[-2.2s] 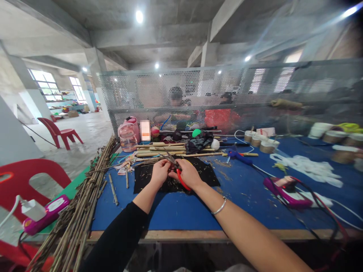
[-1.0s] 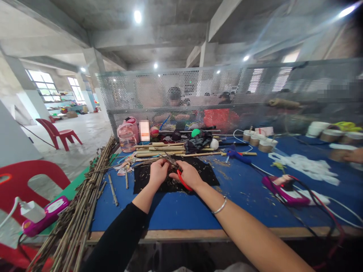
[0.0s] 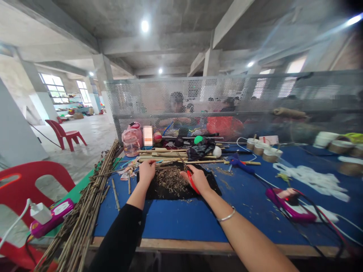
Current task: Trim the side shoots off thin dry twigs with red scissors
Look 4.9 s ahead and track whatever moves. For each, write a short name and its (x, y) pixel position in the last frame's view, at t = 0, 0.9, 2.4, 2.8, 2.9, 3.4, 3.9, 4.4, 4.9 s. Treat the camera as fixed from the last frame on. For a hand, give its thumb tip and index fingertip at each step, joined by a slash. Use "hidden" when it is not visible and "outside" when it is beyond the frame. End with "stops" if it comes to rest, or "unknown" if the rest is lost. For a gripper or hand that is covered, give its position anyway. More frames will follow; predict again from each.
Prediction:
red-handled scissors: (188, 174) (191, 170) (193, 171) (191, 169) (188, 170) (183, 172) (190, 169) (193, 167) (191, 169)
left hand: (135, 161)/(137, 161) (132, 163)/(133, 165) (150, 166)/(153, 165) (148, 162)/(151, 161) (148, 160)/(151, 158) (146, 155)/(145, 158) (152, 162)/(147, 161) (152, 162)/(149, 162) (167, 182)/(165, 186)
right hand: (162, 171)/(164, 167) (165, 167)/(167, 163) (167, 165)/(166, 162) (164, 165)/(164, 163) (162, 165)/(162, 164) (156, 170)/(156, 169) (161, 167)/(164, 163) (166, 164)/(167, 165) (164, 168)/(165, 163)

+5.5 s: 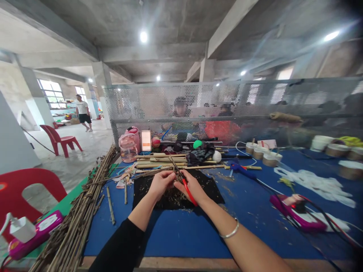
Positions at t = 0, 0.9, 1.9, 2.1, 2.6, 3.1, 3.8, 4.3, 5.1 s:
left hand: (157, 172)/(157, 173) (161, 180)/(155, 180) (159, 181)/(155, 181) (159, 180)/(154, 180) stops

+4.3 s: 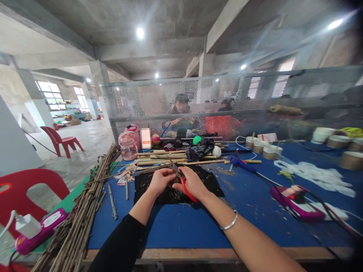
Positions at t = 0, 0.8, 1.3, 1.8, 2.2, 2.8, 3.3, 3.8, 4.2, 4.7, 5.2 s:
left hand: (159, 175)/(156, 174) (158, 173)/(156, 176) (156, 171)/(156, 173) (156, 171)/(154, 174) (156, 171)/(155, 173) (155, 170)/(156, 169) (158, 172)/(159, 176) (156, 171)/(157, 174) (155, 169)/(156, 172) (154, 169)/(153, 172) (157, 171)/(154, 173)

